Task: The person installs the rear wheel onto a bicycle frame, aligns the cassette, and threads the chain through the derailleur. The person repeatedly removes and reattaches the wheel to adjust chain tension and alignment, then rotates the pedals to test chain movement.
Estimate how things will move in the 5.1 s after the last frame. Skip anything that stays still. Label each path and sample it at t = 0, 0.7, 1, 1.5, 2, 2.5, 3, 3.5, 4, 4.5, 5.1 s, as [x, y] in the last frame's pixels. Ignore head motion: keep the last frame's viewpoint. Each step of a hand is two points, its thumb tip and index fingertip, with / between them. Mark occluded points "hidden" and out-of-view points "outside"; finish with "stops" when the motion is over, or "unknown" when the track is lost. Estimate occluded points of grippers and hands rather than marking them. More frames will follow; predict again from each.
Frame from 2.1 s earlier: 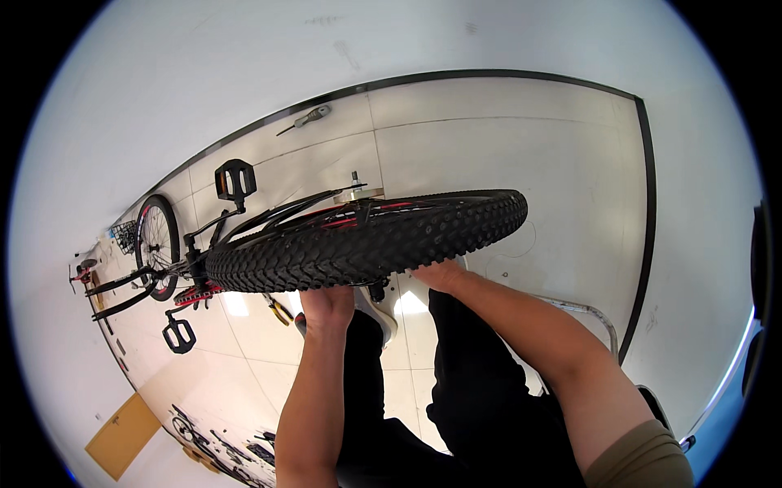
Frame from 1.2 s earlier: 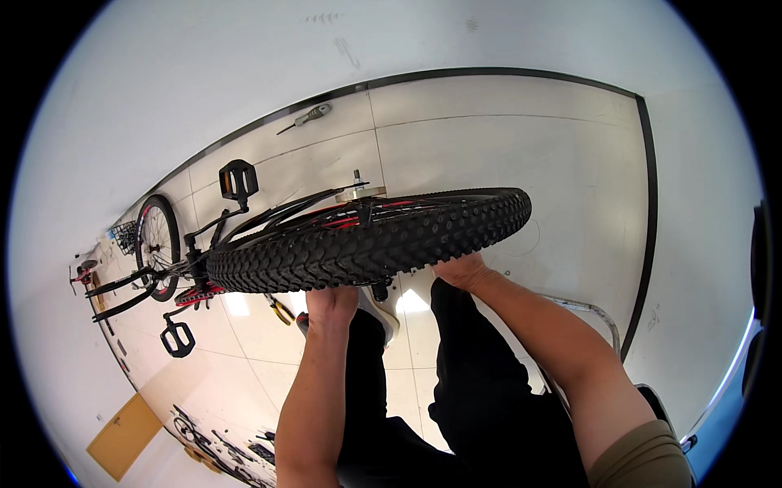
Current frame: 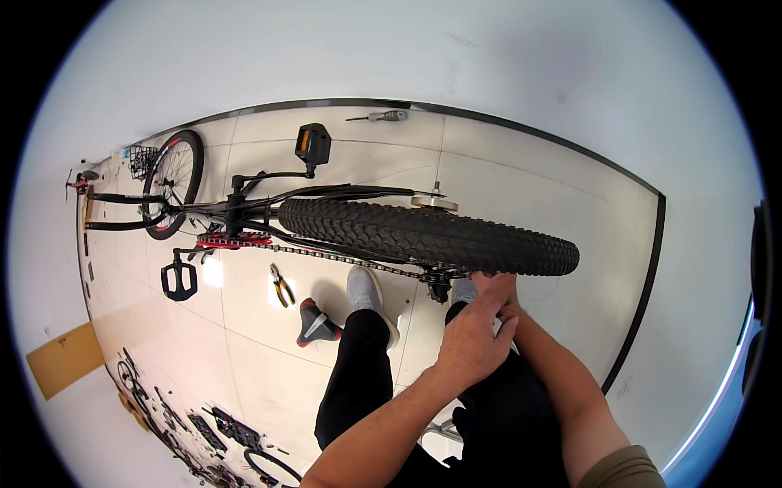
metal bicycle chain: [330, 256] [356, 223] [361, 218] [357, 221] [361, 224] [350, 233] [330, 253] [335, 261] [255, 240] [252, 238] [244, 242]
black rear derailleur: [439, 287] [473, 254] [473, 246] [477, 250] [476, 251] [458, 255] [441, 279] [424, 292] [424, 300] [423, 301] hidden
left hand: [512, 320]/[505, 289] [513, 306]/[502, 293] [514, 301]/[502, 282] [504, 296]/[492, 275] [507, 300]/[496, 282] [475, 299]/[462, 291] [409, 283]/[409, 268] [424, 288]/[415, 278] [425, 293]/[417, 286] [427, 291]/[417, 287] [422, 292]/[407, 301]
right hand: [471, 272]/[472, 277] [510, 269]/[505, 263] [524, 272]/[518, 266] [523, 273]/[517, 268] [529, 276]/[523, 271] [505, 262]/[498, 257] [488, 263]/[484, 258] [476, 278]/[480, 264] [476, 279]/[473, 270] [487, 251]/[474, 248] [480, 240]/[464, 232]

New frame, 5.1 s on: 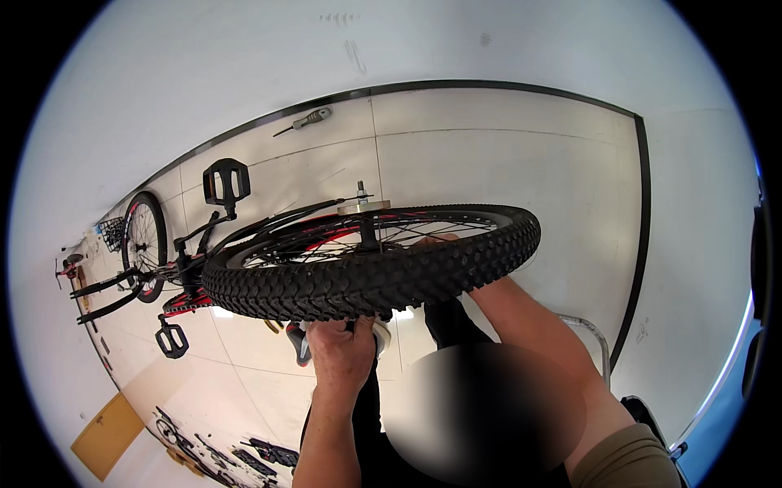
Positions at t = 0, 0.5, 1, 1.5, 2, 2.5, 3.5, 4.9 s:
bicycle rear wheel with knobby black tire: [370, 260] [372, 259] [373, 259] [371, 258] [367, 254] [354, 248] stops
metal bicycle chain: [193, 310] [193, 308] [192, 308] [196, 305] [282, 293] [280, 296] [251, 305] [282, 290]
black rear derailleur: hidden hidden hidden [388, 312] [395, 295] [397, 296] [394, 302] [426, 282]
left hand: [372, 310]/[360, 321] [364, 315]/[359, 335] [366, 315]/[358, 339] [380, 309]/[365, 311] [355, 307]/[349, 294] [336, 306]/[337, 297] [311, 311]/[311, 299] [326, 310]/[319, 293]
right hand: [434, 225]/[414, 222] [440, 222]/[418, 220] [433, 227]/[413, 228] [427, 228]/[409, 237] [416, 263]/[419, 259] [431, 221]/[420, 240] [423, 277]/[414, 269] [420, 278]/[412, 259]

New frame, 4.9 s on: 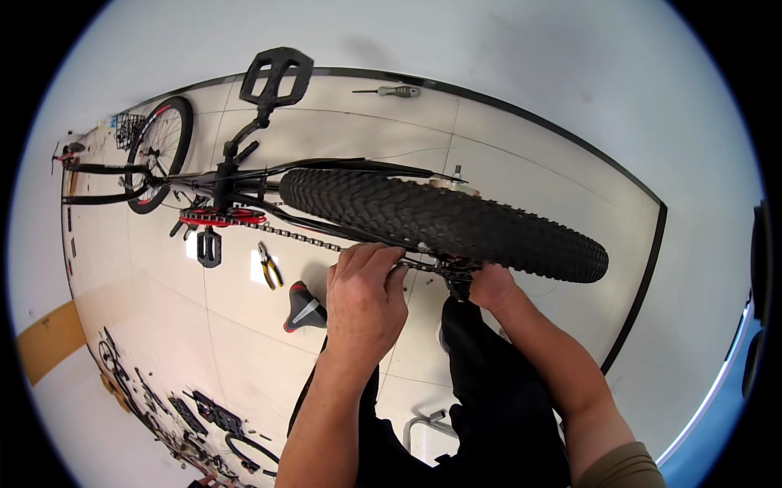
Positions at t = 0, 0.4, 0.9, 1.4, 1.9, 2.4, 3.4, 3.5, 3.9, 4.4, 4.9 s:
bicycle rear wheel with knobby black tire: [445, 223] [445, 223] [445, 223] [445, 223] [445, 223] [445, 223] [445, 223] [445, 223] [438, 210] [436, 209] [433, 205]
metal bicycle chain: [318, 243] [312, 228] [328, 221] [338, 241] stops
black pedal and crank with red chainring: [209, 248] [209, 248] [209, 248] [209, 248] [206, 247] [249, 242] [265, 247] [267, 246] [256, 246] [281, 250] [294, 256]
black rear derailleur: [458, 282] [464, 272] [476, 260] [433, 274] stops
left hand: [398, 272]/[398, 253] [397, 271]/[393, 250] [423, 272]/[416, 250] [314, 250]/[294, 232] [218, 252]/[193, 243] [262, 250]/[239, 236] [279, 256]/[276, 253] [278, 256]/[276, 254] [268, 254]/[261, 245] [290, 262]/[289, 261] [307, 269]/[303, 272]
right hand: [452, 277]/[449, 257] [478, 228]/[451, 229] [492, 218]/[464, 226] [382, 342]/[383, 299] [346, 391]/[340, 370] [335, 381]/[329, 363] [311, 380]/[310, 363] [306, 379]/[305, 364] [527, 272]/[545, 199] [518, 262]/[539, 220] [511, 257]/[537, 217]

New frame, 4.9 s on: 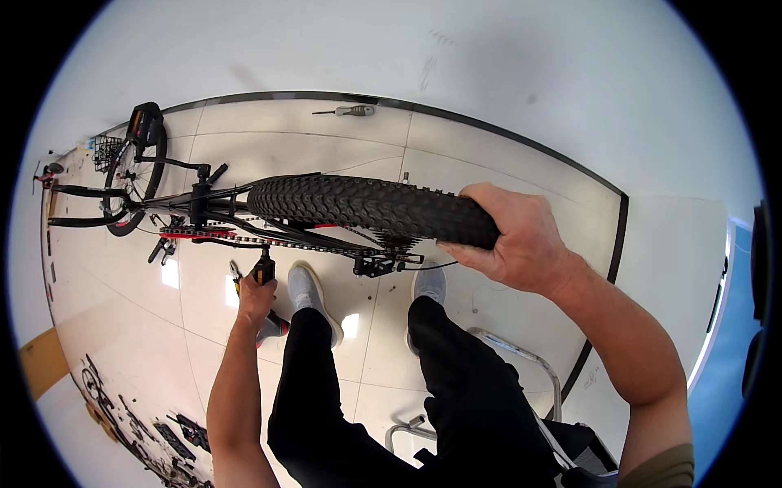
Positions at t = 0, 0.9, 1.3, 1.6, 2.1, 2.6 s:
metal bicycle chain: [293, 245] [293, 245] [293, 245] [312, 250] stops
black pedal and crank with red chainring: [263, 270] [221, 270] [143, 302] stops
left hand: [275, 282]/[272, 284] [274, 286]/[250, 273] [348, 271]/[347, 273] [393, 258]/[402, 260] [403, 253]/[394, 257] [414, 257]/[407, 258]
right hand: [445, 247]/[466, 209] [440, 249]/[461, 214] [446, 242]/[470, 206] [454, 242]/[464, 199] [463, 234]/[467, 191] [466, 228]/[470, 183]

